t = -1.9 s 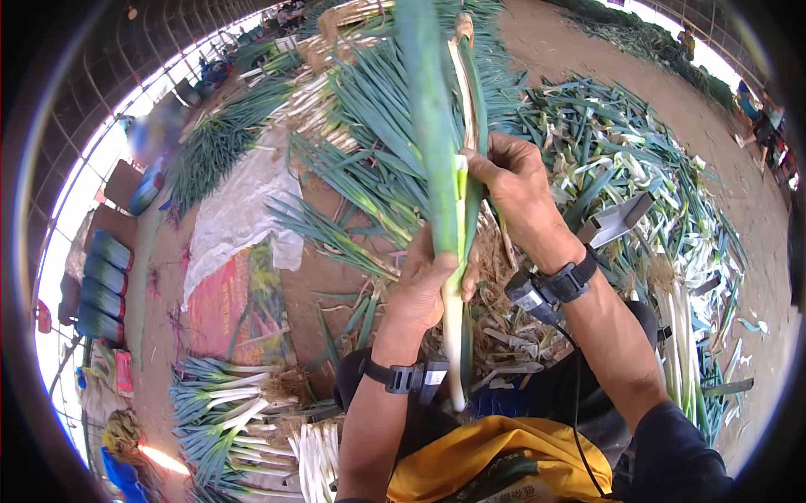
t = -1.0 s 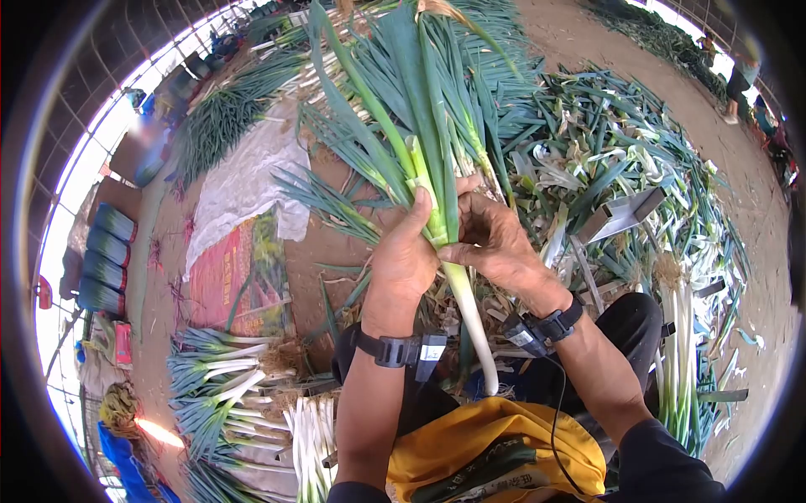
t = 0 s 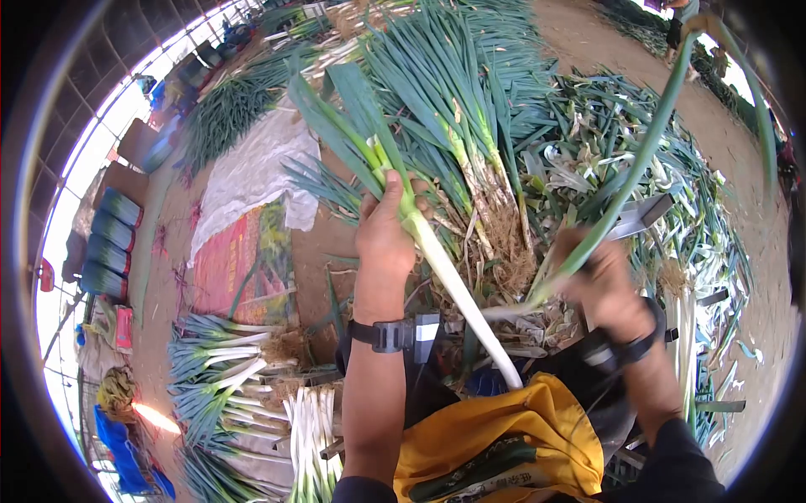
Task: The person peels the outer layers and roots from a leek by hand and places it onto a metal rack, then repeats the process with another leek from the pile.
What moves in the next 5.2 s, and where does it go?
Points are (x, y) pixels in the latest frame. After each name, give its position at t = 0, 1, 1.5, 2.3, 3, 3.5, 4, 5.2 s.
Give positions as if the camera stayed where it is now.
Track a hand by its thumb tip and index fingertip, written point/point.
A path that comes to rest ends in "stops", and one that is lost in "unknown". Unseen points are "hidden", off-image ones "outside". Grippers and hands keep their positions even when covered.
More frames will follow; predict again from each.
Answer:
leek with short green leaves: (416, 224) (461, 227) (434, 224) (396, 249) (394, 244) (385, 245) (371, 235) (386, 236)
pale leek sheath: hidden hidden (456, 284) (539, 381) (520, 359) (526, 358) (612, 149) hidden
left hand: (392, 175)/(407, 177) (438, 186)/(448, 180) (422, 179)/(419, 175) (317, 184)/(337, 186) (305, 189)/(331, 186) (300, 184)/(327, 181) (308, 181)/(333, 179) (303, 189)/(345, 179)
right hand: (559, 272)/(564, 259) (467, 243)/(476, 232) (470, 296)/(482, 291) (555, 436)/(562, 423) (523, 373)/(531, 367) (515, 369)/(522, 370) (657, 176)/(676, 154) (542, 379)/(544, 369)

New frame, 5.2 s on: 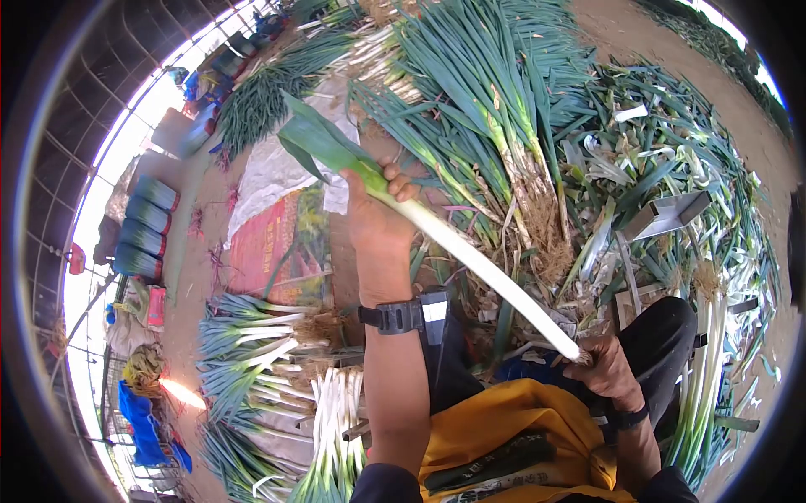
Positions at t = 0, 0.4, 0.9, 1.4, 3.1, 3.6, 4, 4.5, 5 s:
leek with short green leaves: (422, 219) (445, 219) (658, 233) hidden hidden hidden hidden hidden hidden
leek with long green leaves: hidden hidden hidden hidden (486, 110) (477, 104) (479, 116) (428, 161) (435, 215)
left hand: (338, 170)/(381, 161) (342, 180)/(367, 179) (553, 190)/(575, 205) (528, 184)/(541, 198) (416, 162)/(437, 169) (411, 159)/(433, 169) (416, 158)/(435, 165) (383, 168)/(393, 167) (415, 175)/(417, 161)
right hand: (570, 374)/(573, 364) (545, 374)/(549, 343) (658, 227)/(648, 215) unknown

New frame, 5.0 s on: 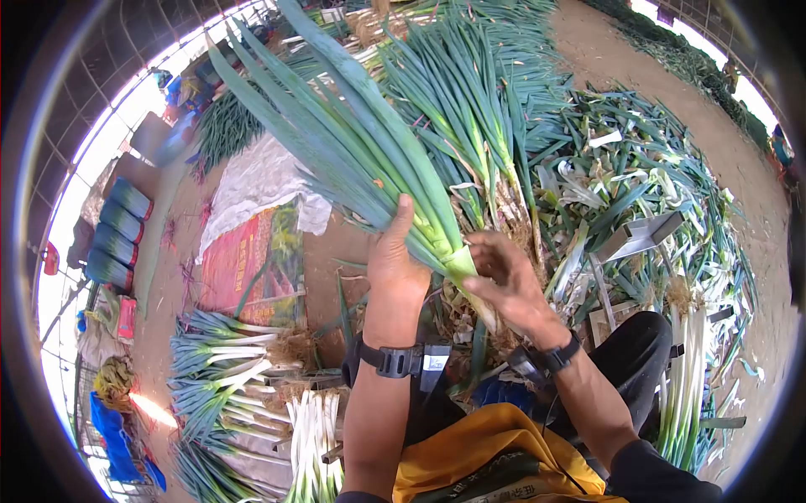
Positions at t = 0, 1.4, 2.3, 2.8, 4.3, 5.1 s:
leek with long green leaves: (435, 241) (423, 257) (460, 257) (473, 242) (382, 243) (368, 251)
bunch of outer leek leaves: hidden hidden hidden (532, 151) (476, 277) (588, 245)
left hand: (405, 200)/(405, 186) (437, 205)/(421, 192) (463, 205)/(448, 189) (473, 213)/(470, 192) (334, 182)/(367, 193) (305, 202)/(332, 205)
right hand: (465, 286)/(474, 243) (460, 289)/(470, 284) (464, 284)/(490, 244) (486, 270)/(485, 238) (511, 375)/(514, 356) (536, 324)/(517, 308)

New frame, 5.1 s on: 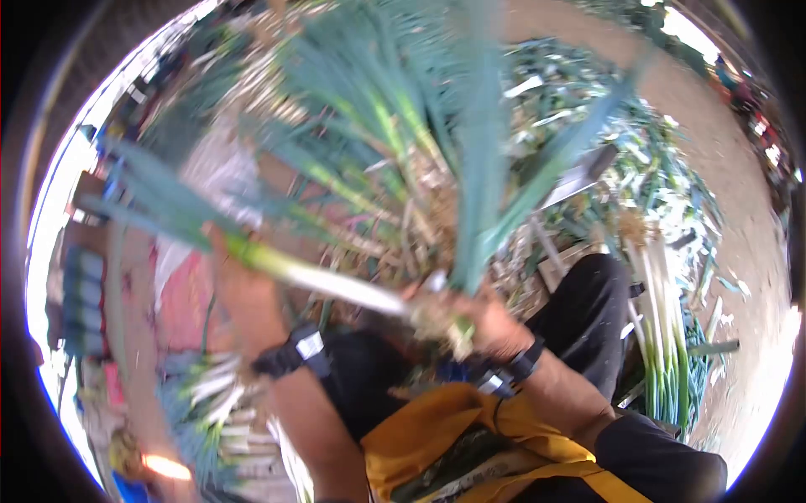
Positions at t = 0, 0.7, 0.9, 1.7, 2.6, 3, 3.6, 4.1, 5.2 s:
leek with long green leaves: (271, 260) (272, 265) (274, 266) (236, 265) (261, 241) (267, 225) (274, 215) (271, 221) (226, 251)
bunch of outer leek leaves: (485, 201) (575, 131) (612, 154) (624, 233) hidden hidden hidden hidden hidden
white leek skin: hidden hidden hidden hidden hidden hidden hidden (375, 302) (457, 326)
left hand: (204, 229)/(231, 224) (203, 223)/(240, 223) (208, 222)/(244, 224) (175, 250)/(208, 243) (210, 214)/(253, 213) (229, 198)/(273, 199) (241, 195)/(282, 202) (246, 194)/(275, 209) (187, 233)/(214, 230)
right hand: (440, 300)/(420, 286) (495, 346)/(506, 353) (534, 364)/(545, 372) (583, 412)/(579, 411) (456, 251)/(451, 207) (348, 268)/(343, 235) (361, 259)/(362, 245) (382, 298)/(379, 294) (526, 345)/(531, 340)

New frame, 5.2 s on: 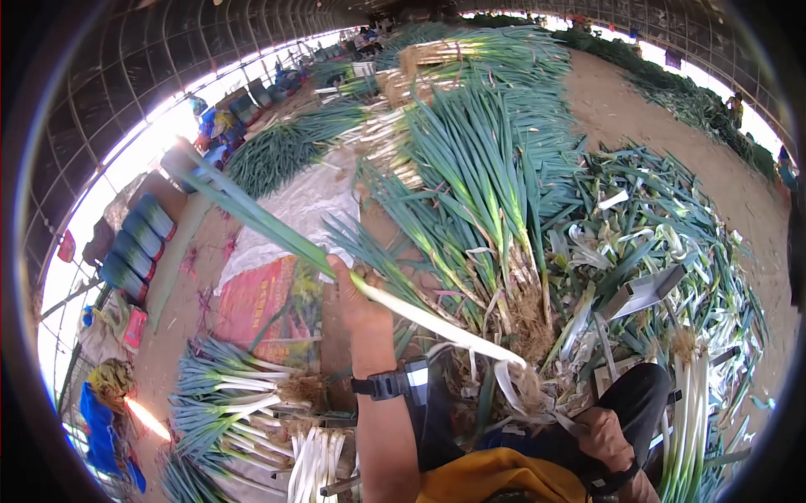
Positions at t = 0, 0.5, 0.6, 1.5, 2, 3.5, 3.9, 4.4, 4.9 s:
leek with long green leaves: (359, 284) (369, 282) (369, 281) (384, 283) (382, 284) (384, 285) (400, 281) (402, 278) (379, 290)
white leek skin: (523, 402) (522, 378) (518, 368) (552, 356) (529, 404) hidden (590, 266) hidden hidden
thin strip of leek skin: hidden hidden hidden hidden hidden hidden hidden (481, 344) (497, 399)
left hand: (330, 256)/(350, 263) (343, 256)/(355, 262) (344, 256)/(358, 257) (350, 257)/(363, 260) (356, 259)/(366, 259) (359, 251)/(371, 258) (375, 248)/(385, 255) (380, 245)/(387, 251) (344, 256)/(361, 261)
right hand: (575, 428)/(579, 425) (530, 384)/(538, 363) (521, 383)/(527, 355) (571, 364)/(564, 341) (549, 403)/(538, 387) (763, 324)/(763, 303) (577, 290)/(575, 264) (488, 349)/(491, 333) (520, 407)/(512, 391)

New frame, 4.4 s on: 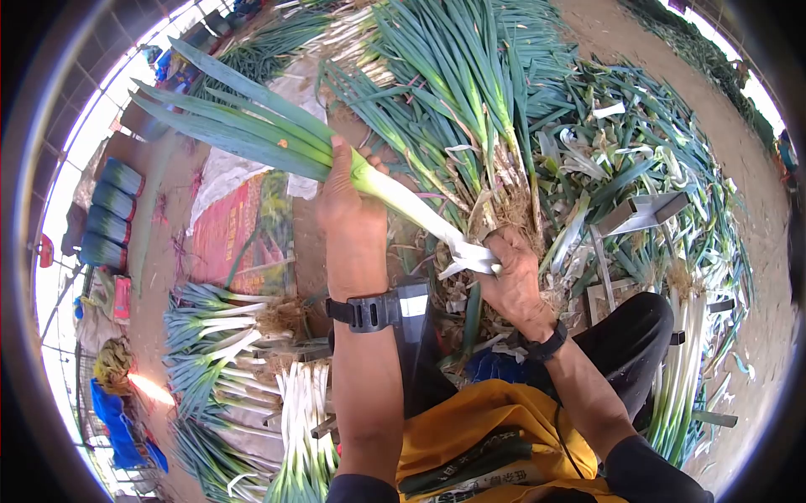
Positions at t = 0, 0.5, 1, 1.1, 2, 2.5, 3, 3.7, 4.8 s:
leek with long green leaves: (365, 177) (338, 196) (333, 193) (334, 193) (352, 195) (343, 199) (324, 196) (333, 196) (368, 164)
thin strip of leek skin: (471, 259) (492, 327) (510, 330) (511, 311) (483, 284) (504, 324) (653, 100) hidden hidden
left hand: (334, 138)/(345, 146) (289, 158)/(312, 163) (279, 154)/(303, 156) (285, 154)/(310, 156) (313, 159)/(342, 159) (290, 160)/(322, 158) (275, 160)/(303, 154) (272, 160)/(299, 162) (327, 141)/(375, 140)
right hand: (479, 265)/(483, 245) (518, 338)/(509, 317) (527, 340)/(521, 323) (515, 322)/(513, 298) (498, 293)/(496, 273) (527, 330)/(517, 312) (682, 142)/(702, 121) (512, 296)/(513, 281) (495, 282)/(504, 261)

